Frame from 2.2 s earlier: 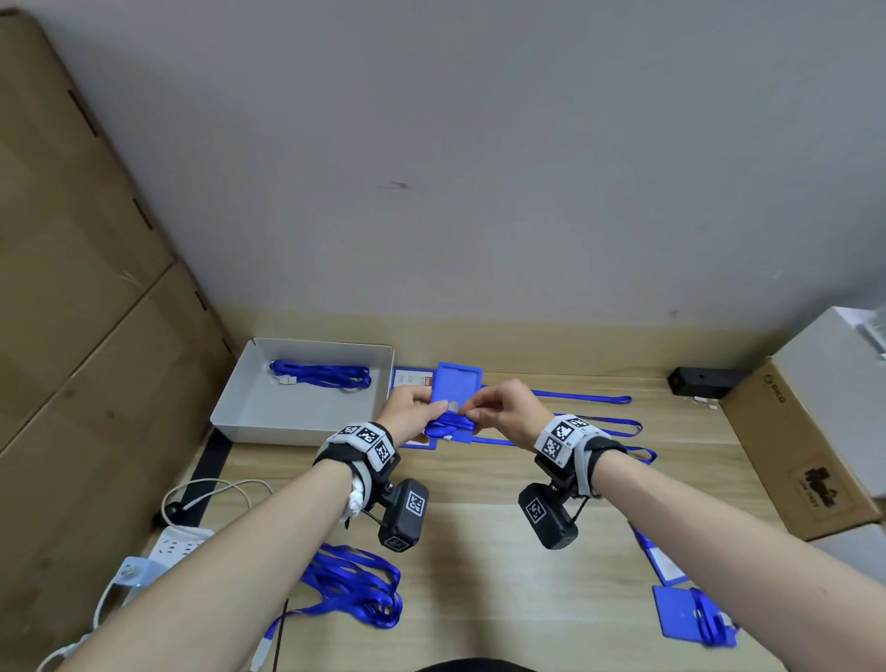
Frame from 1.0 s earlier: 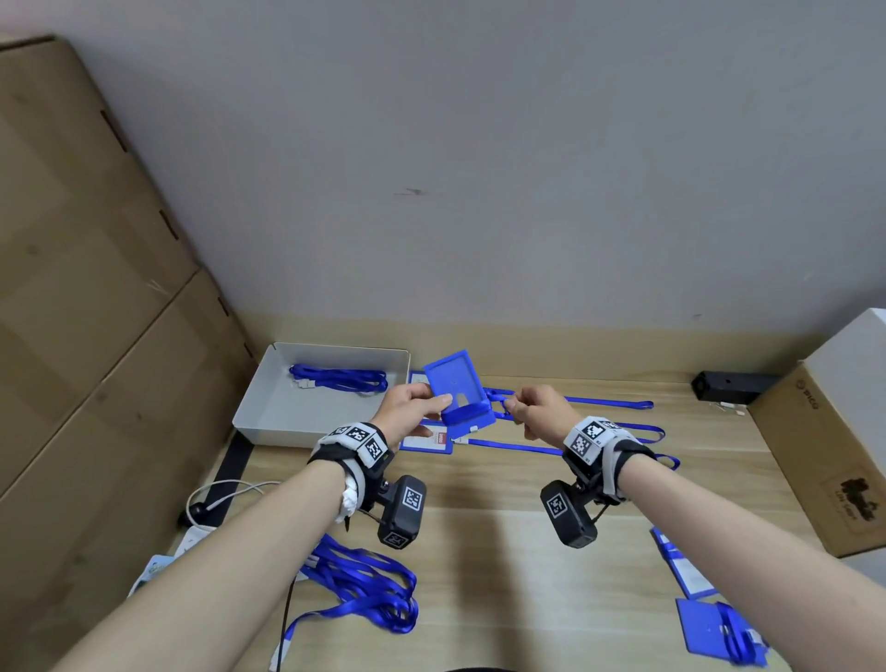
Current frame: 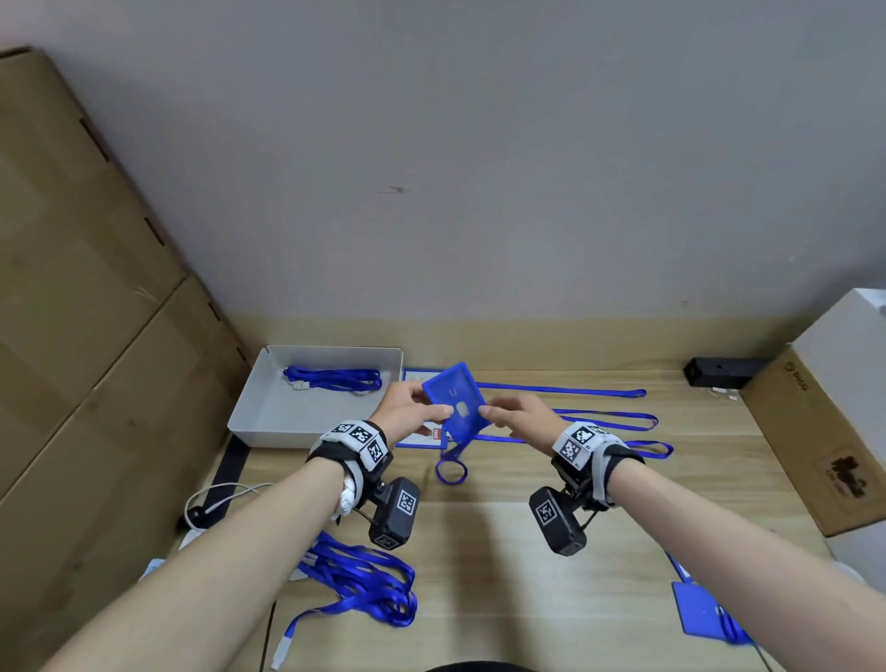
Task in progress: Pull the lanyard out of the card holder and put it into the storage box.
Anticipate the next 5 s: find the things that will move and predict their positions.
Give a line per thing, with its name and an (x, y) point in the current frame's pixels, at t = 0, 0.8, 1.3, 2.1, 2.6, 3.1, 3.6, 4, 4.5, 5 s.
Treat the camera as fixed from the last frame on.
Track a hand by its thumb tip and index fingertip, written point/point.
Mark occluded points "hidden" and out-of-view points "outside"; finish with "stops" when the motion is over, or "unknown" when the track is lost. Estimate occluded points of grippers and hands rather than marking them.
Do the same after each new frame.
blue card holder: (455, 402) (419, 392) (434, 405) (437, 461) (434, 464) (439, 467) (439, 463) (440, 502) (439, 554) (435, 572)
blue lanyard: (451, 464) (528, 503) (520, 508) (519, 501) (513, 504) (509, 501) (513, 499) (513, 508) (506, 510) (502, 507)
left hand: (449, 411)/(447, 400) (413, 401)/(402, 387) (431, 415)/(420, 372) (468, 436)/(459, 444) (468, 428)/(454, 438) (470, 425)/(452, 436) (440, 435)/(441, 428) (436, 477)/(437, 469) (436, 522)/(448, 508) (455, 464)/(457, 477)
right hand: (482, 409)/(476, 416) (487, 427)/(488, 447) (473, 432)/(480, 445) (475, 415)/(487, 432) (472, 415)/(479, 433) (475, 419)/(478, 435) (480, 416)/(487, 434) (489, 455)/(482, 467) (491, 466)/(488, 479) (483, 456)/(480, 470)

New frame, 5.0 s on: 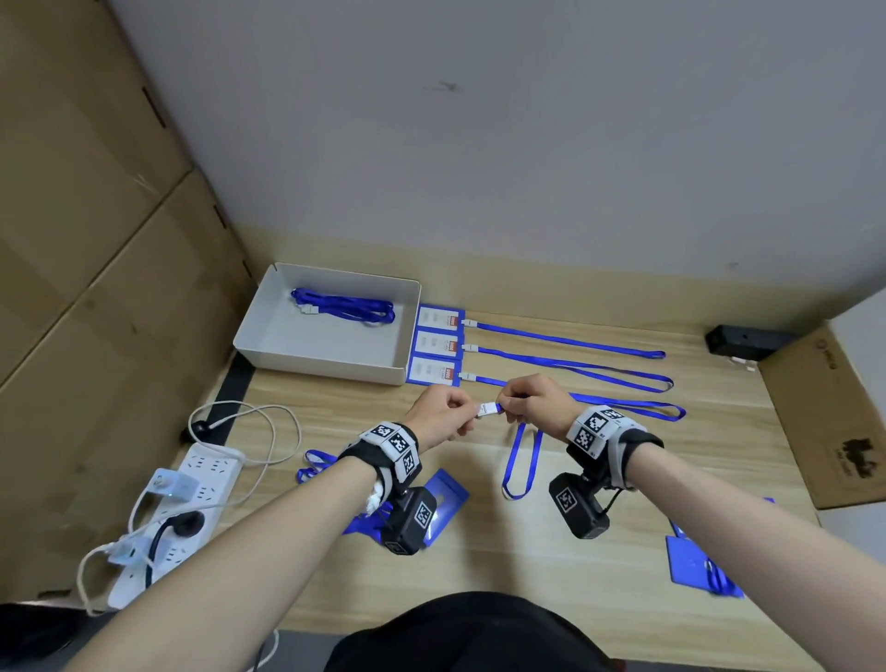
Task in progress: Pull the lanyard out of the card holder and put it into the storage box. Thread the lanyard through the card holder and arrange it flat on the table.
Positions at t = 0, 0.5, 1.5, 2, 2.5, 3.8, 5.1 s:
blue lanyard: (522, 453) (511, 438) (499, 394) (527, 443) (493, 444) (388, 353) (345, 319)
left hand: (477, 406)/(477, 419) (415, 359)/(411, 369) (432, 354)/(432, 367) (494, 437)/(498, 444) (479, 431)/(469, 411) (348, 348)/(343, 346) (366, 364)/(374, 362)
right hand: (506, 402)/(502, 415) (511, 392)/(511, 413) (505, 349)/(508, 382) (553, 442)/(565, 458) (523, 444)/(526, 456) (437, 358)/(450, 371) (411, 418)/(409, 421)

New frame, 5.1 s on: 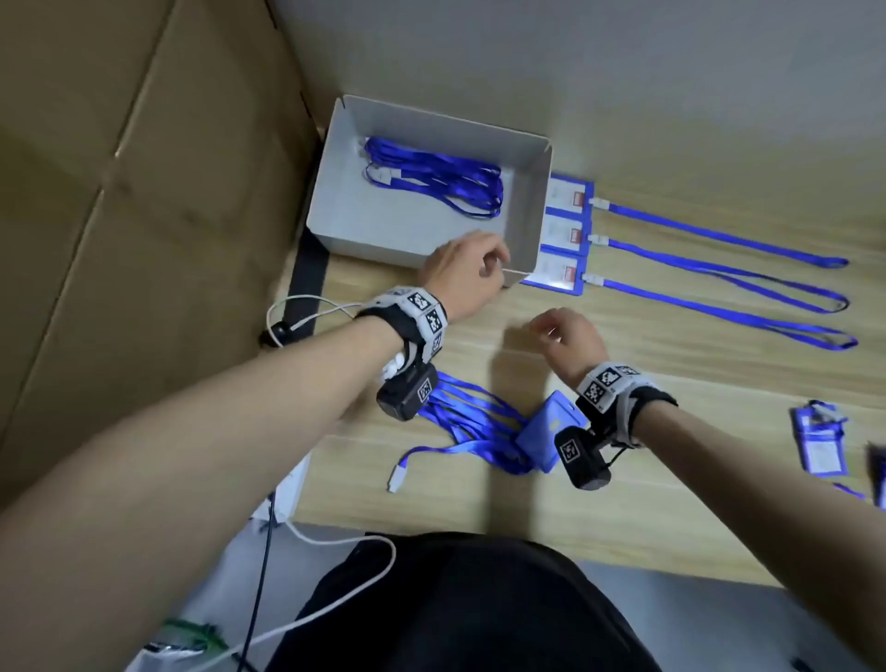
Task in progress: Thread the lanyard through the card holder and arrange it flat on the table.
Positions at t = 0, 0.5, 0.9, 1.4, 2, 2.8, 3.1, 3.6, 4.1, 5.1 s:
blue lanyard: (473, 402) (462, 385) (521, 354) (668, 358) (721, 474) (640, 477) (631, 475) (643, 505) (668, 486) (674, 502)
left hand: (495, 272)/(505, 269) (456, 389)/(458, 371) (432, 329)/(441, 348) (539, 355)/(545, 374) (632, 479)/(622, 474) (589, 427)/(579, 437) (583, 410)/(585, 425) (606, 413)/(610, 407) (661, 365)/(657, 365) (635, 394)/(636, 390)
right hand: (536, 338)/(528, 338) (472, 391)/(480, 393) (540, 357)/(555, 362) (697, 356)/(701, 371) (738, 457)/(738, 478) (643, 410)/(646, 410) (623, 412)/(628, 400) (622, 440)/(637, 438) (671, 373)/(684, 387) (660, 409)/(668, 419)

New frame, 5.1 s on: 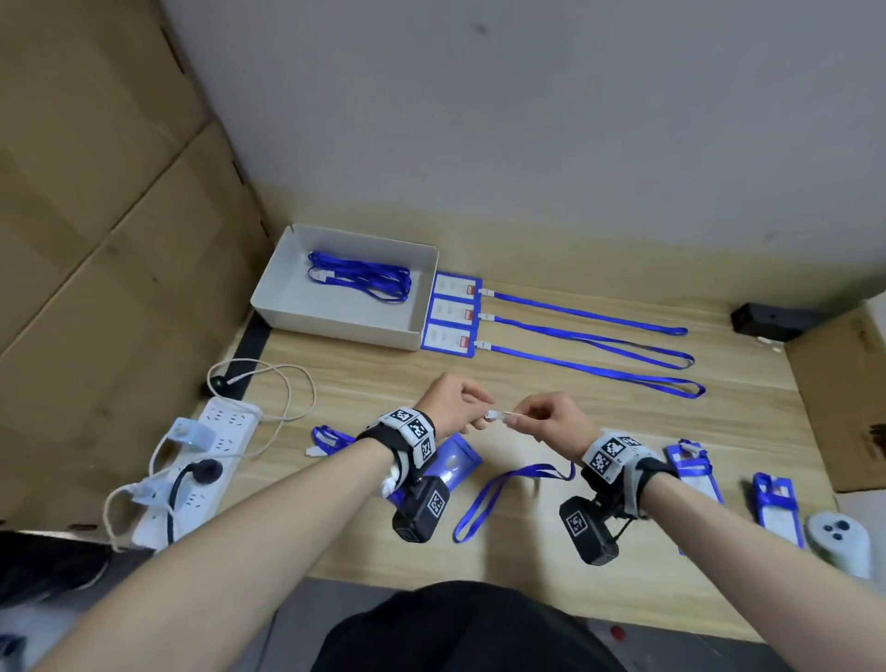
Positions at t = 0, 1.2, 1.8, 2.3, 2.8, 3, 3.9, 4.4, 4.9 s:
blue card holder: (450, 464) (467, 461) (456, 440) (436, 432) (443, 413) (454, 392) (444, 363) (445, 363) (453, 364)
blue lanyard: (507, 485) (501, 493) (498, 482) (495, 486) (493, 489) (493, 492) (490, 515) (538, 428) (516, 431)
left hand: (486, 407)/(489, 406) (465, 451)/(463, 449) (462, 431)/(464, 430) (446, 421)/(452, 413) (455, 404)/(445, 403) (456, 386)/(443, 381) (458, 404)/(458, 372) (455, 398)/(458, 375) (494, 387)/(500, 362)
right hand: (505, 418)/(516, 428) (506, 438)/(503, 443) (490, 424)/(485, 428) (479, 433)/(468, 426) (481, 404)/(478, 412) (493, 389)/(487, 396) (502, 376)/(500, 384) (552, 382)/(553, 388) (554, 387)/(561, 391)

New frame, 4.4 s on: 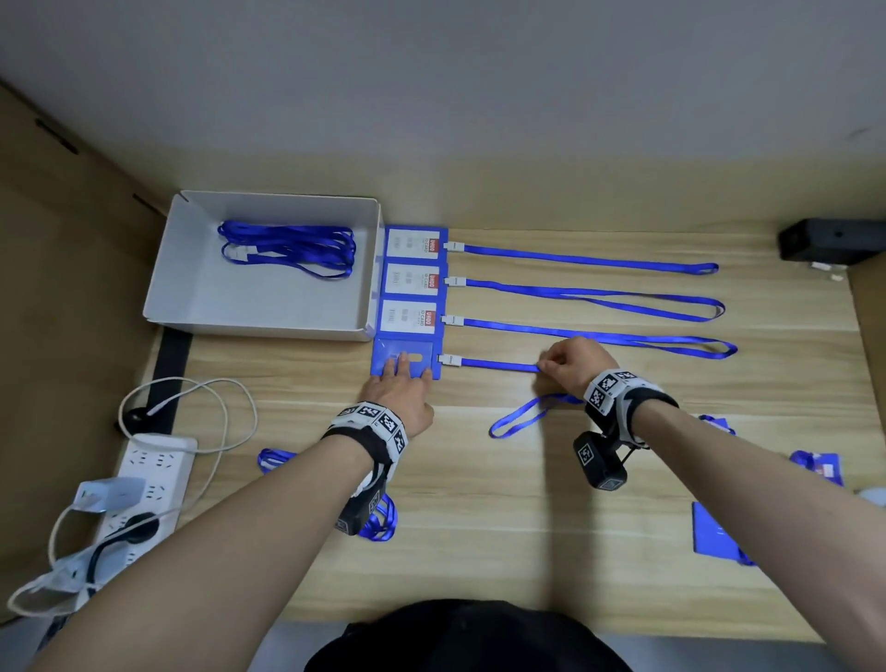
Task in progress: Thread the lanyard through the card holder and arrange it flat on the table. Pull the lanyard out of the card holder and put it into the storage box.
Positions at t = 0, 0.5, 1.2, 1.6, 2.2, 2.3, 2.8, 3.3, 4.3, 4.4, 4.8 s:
blue lanyard: (533, 395) (526, 397) (586, 375) (605, 376) (624, 382) (618, 384) (565, 390) stops
blue card holder with white card: (717, 427) (717, 427) (717, 427) (717, 427) (717, 427) (717, 427) (717, 427) (609, 506) (469, 393) (446, 381) (414, 379)
blue lanyard: (714, 443) (714, 443) (714, 443) (714, 443) (714, 443) (714, 443) (714, 443) (604, 480) (445, 382) (430, 378) (400, 379)
left hand: (421, 402)/(425, 367) (466, 387)/(472, 350) (538, 415)/(521, 368) (536, 416)/(518, 367) (528, 406)/(517, 369) (527, 405)/(519, 370) (569, 433)/(570, 407) (532, 465)/(538, 446) (404, 379)/(407, 380) (396, 359)/(406, 377) (399, 376)/(403, 337)
right hand: (540, 364)/(542, 370) (543, 368)/(553, 372) (632, 371)/(631, 379) (687, 373)/(680, 382) (722, 380)/(727, 378) (727, 380)/(732, 378) (731, 442)/(735, 411) (603, 479)/(615, 464) (477, 384)/(467, 374) (468, 374)/(451, 364) (434, 395)/(427, 371)

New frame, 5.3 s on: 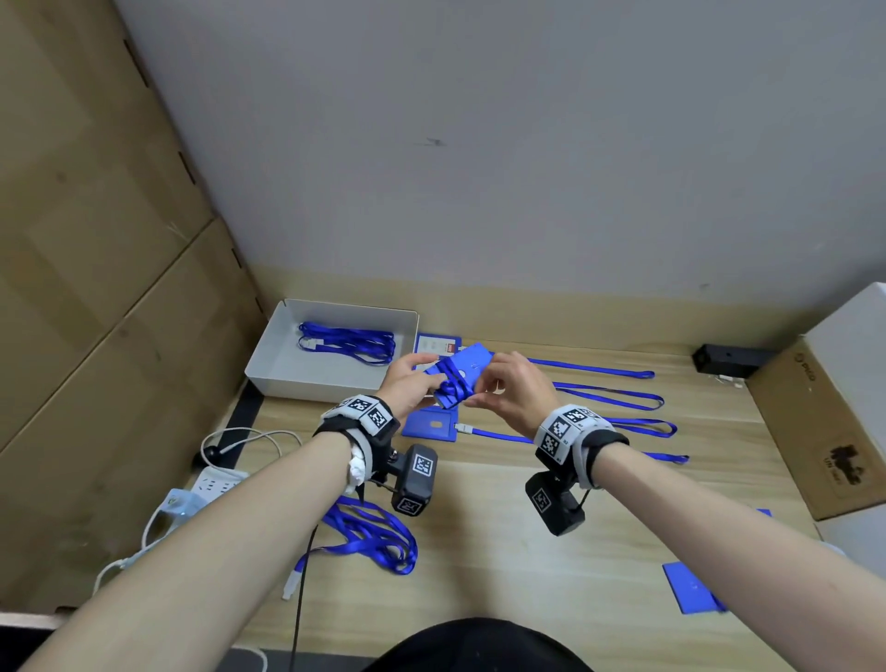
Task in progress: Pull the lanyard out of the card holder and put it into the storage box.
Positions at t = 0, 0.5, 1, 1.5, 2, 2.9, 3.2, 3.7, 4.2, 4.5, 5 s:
blue card holder with white card: (460, 374) (446, 346) (416, 397) (438, 472) (404, 474) (476, 500) (473, 508) (464, 511) (411, 453) (418, 495) (419, 513)
blue lanyard: (454, 380) (432, 353) (468, 398) (480, 493) (460, 514) (438, 511) (464, 527) (495, 535) (483, 530) (539, 502) (539, 492)
left hand: (439, 378)/(438, 358) (418, 347)/(416, 337) (394, 386)/(397, 377) (413, 477)/(413, 472) (381, 463)/(377, 456) (423, 507)/(428, 486) (445, 525)/(445, 509) (446, 490)/(445, 490) (383, 451)/(382, 450) (390, 486)/(386, 471) (450, 492)/(446, 494)
right hand: (464, 403)/(482, 399) (479, 356)/(494, 367) (511, 379)/(524, 384) (504, 458)/(514, 459) (520, 493)/(521, 501) (485, 494)/(486, 487) (487, 487)/(479, 485) (472, 486)/(478, 500) (442, 483)/(441, 491) (457, 503)/(456, 512) (452, 492)/(458, 502)

